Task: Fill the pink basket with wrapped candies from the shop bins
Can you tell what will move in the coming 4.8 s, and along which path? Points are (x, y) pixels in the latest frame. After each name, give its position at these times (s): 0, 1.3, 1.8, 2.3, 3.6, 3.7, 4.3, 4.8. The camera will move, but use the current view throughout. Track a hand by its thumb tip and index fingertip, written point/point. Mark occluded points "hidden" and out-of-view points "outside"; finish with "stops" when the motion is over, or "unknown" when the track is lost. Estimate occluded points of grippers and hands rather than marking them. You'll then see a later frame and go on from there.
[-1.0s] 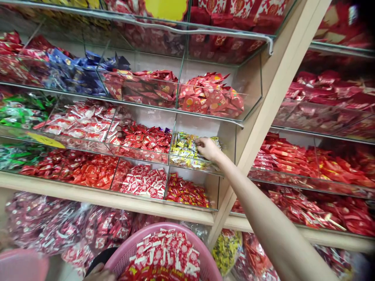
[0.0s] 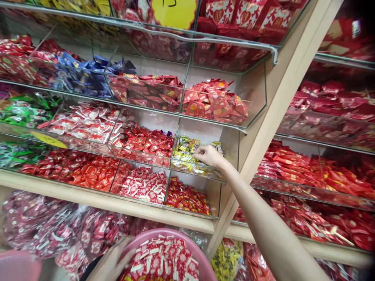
right hand: (196, 156)/(197, 158) (195, 163)/(202, 163) (192, 155)/(198, 159) (194, 166)/(201, 162) (196, 161)/(200, 160) (196, 157)/(200, 158) (192, 161)/(187, 157) (194, 164)/(189, 161)

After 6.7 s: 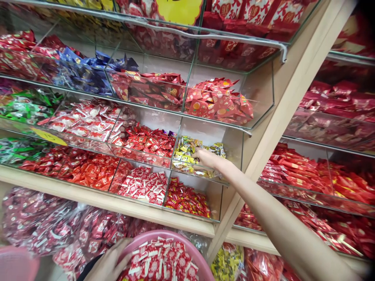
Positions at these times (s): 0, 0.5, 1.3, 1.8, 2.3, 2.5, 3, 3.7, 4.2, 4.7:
pink plastic basket of candies: (162, 263) (162, 266) outside outside outside outside outside outside outside outside
handful of yellow-and-white wrapped candies: hidden (200, 158) (199, 180) outside outside outside outside hidden hidden hidden
right hand: (196, 166)/(197, 164) (197, 162)/(199, 162) (192, 190)/(195, 191) outside outside outside outside outside outside outside

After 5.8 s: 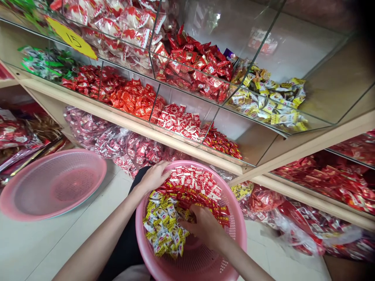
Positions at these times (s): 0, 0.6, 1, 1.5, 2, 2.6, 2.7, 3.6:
right hand: (183, 222)/(190, 221) (174, 222)/(183, 222) (178, 222)/(182, 219) (181, 215)/(186, 214) (176, 238)/(182, 234) (181, 227)/(186, 228) (183, 223)/(188, 223) (171, 227)/(172, 224)

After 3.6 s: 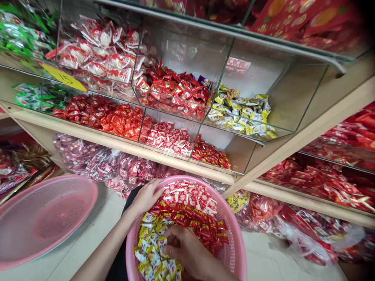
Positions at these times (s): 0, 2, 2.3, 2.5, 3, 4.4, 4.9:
pink plastic basket of candies: (186, 240) hidden (186, 195) (186, 194) (187, 195) hidden (187, 195)
right hand: (165, 253)/(165, 249) (193, 80)/(191, 84) (194, 96)/(192, 91) (191, 97)/(193, 93) (194, 102)/(194, 94) (185, 93)/(180, 89) (182, 90)/(184, 86)

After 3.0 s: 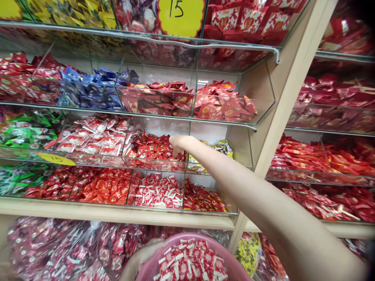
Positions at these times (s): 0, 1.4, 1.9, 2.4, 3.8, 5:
pink plastic basket of candies: (192, 265) hidden (192, 266) hidden outside outside
handful of shiny red wrapped candies: hidden hidden (166, 145) (207, 244) outside outside
right hand: (177, 160)/(176, 153) (169, 154)/(165, 151) (166, 153)/(167, 150) (211, 254)/(211, 255) outside outside

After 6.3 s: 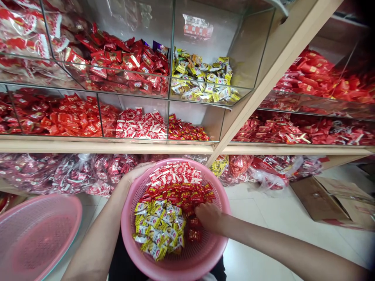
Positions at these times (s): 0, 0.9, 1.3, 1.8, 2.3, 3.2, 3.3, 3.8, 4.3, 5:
right hand: (202, 216)/(199, 217) (195, 240)/(195, 229) (194, 232)/(191, 232) (195, 241)/(195, 230) (196, 238)/(195, 227) (201, 224)/(200, 218) (201, 224)/(202, 219) (194, 229)/(197, 222) (190, 233)/(192, 223) (190, 228)/(193, 222)

